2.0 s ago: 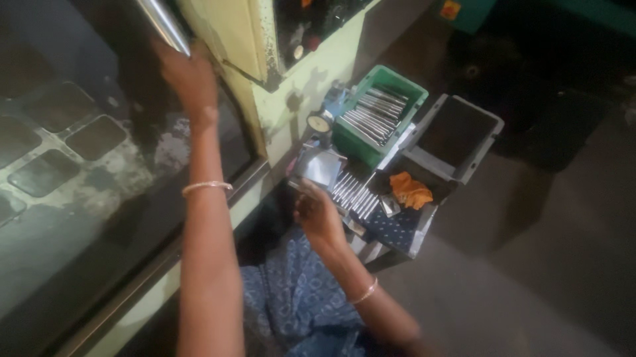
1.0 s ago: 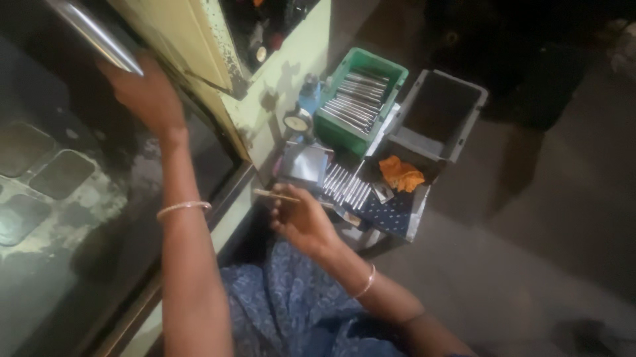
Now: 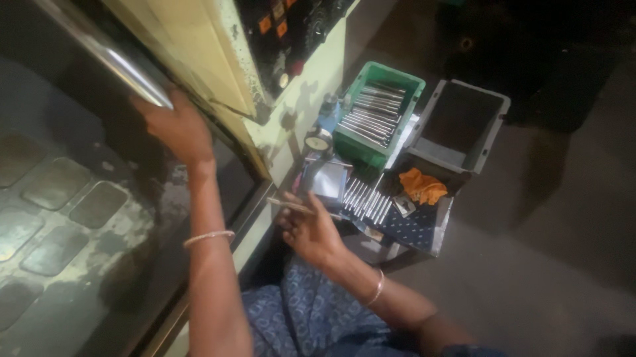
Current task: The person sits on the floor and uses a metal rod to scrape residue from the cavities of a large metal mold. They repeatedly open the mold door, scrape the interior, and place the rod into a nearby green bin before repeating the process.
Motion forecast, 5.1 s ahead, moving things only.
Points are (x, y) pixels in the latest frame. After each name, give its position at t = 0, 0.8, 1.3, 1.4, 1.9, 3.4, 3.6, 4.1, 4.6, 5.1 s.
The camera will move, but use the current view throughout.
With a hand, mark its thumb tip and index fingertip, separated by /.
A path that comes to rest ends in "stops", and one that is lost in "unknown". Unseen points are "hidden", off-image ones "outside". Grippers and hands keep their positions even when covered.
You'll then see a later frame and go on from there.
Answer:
thin steel rod: (303, 209) (304, 213) (306, 213) (308, 212) (316, 224) (329, 238) (328, 239) (326, 240) (322, 236) (319, 235)
left hand: (169, 89)/(128, 82) (174, 101)/(131, 90) (177, 102)/(132, 88) (177, 102)/(132, 88) (174, 100)/(134, 87) (180, 100)/(136, 92) stops
right hand: (311, 193)/(284, 195) (311, 198)/(286, 200) (315, 199)/(289, 201) (317, 197)/(291, 200) (321, 211)/(302, 212) (327, 229)/(312, 226) (327, 229)/(311, 226) (325, 229)/(310, 228) (320, 226)/(306, 225) (318, 227)/(303, 224)

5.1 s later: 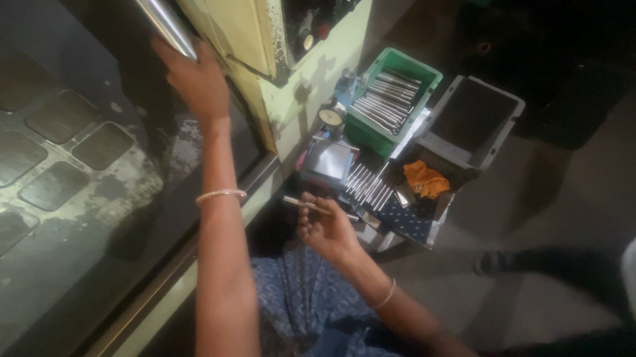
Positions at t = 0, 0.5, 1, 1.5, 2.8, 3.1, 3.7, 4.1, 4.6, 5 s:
sliding machine door with steel handle: (109, 161) (109, 161) (109, 161) (109, 161) (17, 225) outside outside outside outside outside
thin steel rod: (320, 208) (320, 207) (316, 199) (314, 183) (295, 205) (258, 205) (92, 214) outside outside outside
left hand: (198, 46)/(154, 32) (197, 46)/(153, 31) (197, 43)/(156, 30) (198, 41)/(162, 30) (124, 95)/(83, 88) outside outside outside outside outside
right hand: (320, 200)/(305, 196) (320, 199)/(305, 196) (319, 190)/(304, 187) (318, 174)/(301, 171) (297, 192)/(280, 190) (262, 191)/(242, 196) (53, 186)/(53, 204) outside outside outside

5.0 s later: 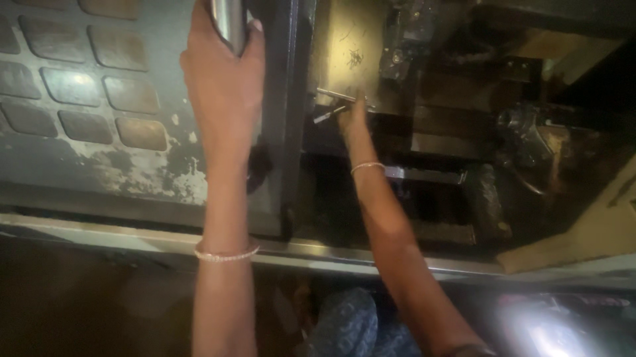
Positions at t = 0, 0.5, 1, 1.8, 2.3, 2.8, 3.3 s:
sliding machine door with steel handle: (137, 121) (137, 121) (137, 121) (137, 121) (137, 121) (137, 121) (168, 145)
thin steel rod: (333, 113) (342, 114) (351, 115) (356, 105) (356, 106) (345, 164) (419, 251)
left hand: (255, 24)/outside (256, 23)/(231, 8) (253, 23)/(231, 20) (252, 40)/(216, 2) (244, 44)/(204, 7) (253, 40)/(215, 13) (254, 127)/(242, 118)
right hand: (366, 69)/(349, 71) (341, 82)/(342, 85) (339, 82)/(346, 76) (346, 82)/(348, 79) (343, 84)/(347, 82) (347, 122)/(347, 127) (429, 226)/(427, 227)

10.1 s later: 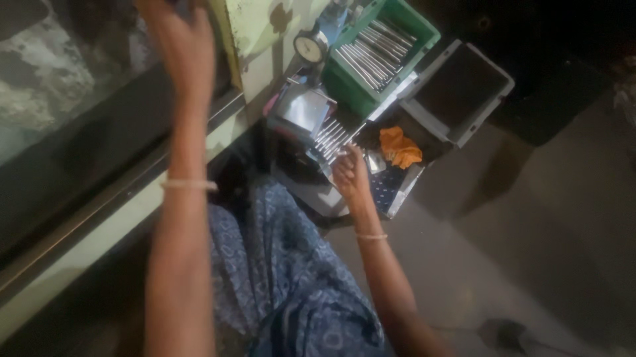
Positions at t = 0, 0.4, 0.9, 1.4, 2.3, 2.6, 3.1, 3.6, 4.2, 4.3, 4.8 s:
thin steel rod: (346, 153) (316, 176) (280, 190) (263, 204) (250, 194) (238, 190) (205, 197) (264, 143) (325, 160) (326, 158) (285, 181)
right hand: (349, 145)/(347, 150) (317, 158)/(324, 177) (293, 174)/(292, 192) (272, 182)/(247, 202) (250, 174)/(229, 192) (240, 174)/(222, 188) (196, 187)/(181, 191) (264, 122)/(251, 151) (321, 144)/(314, 174) (324, 141)/(319, 174) (288, 166)/(273, 174)

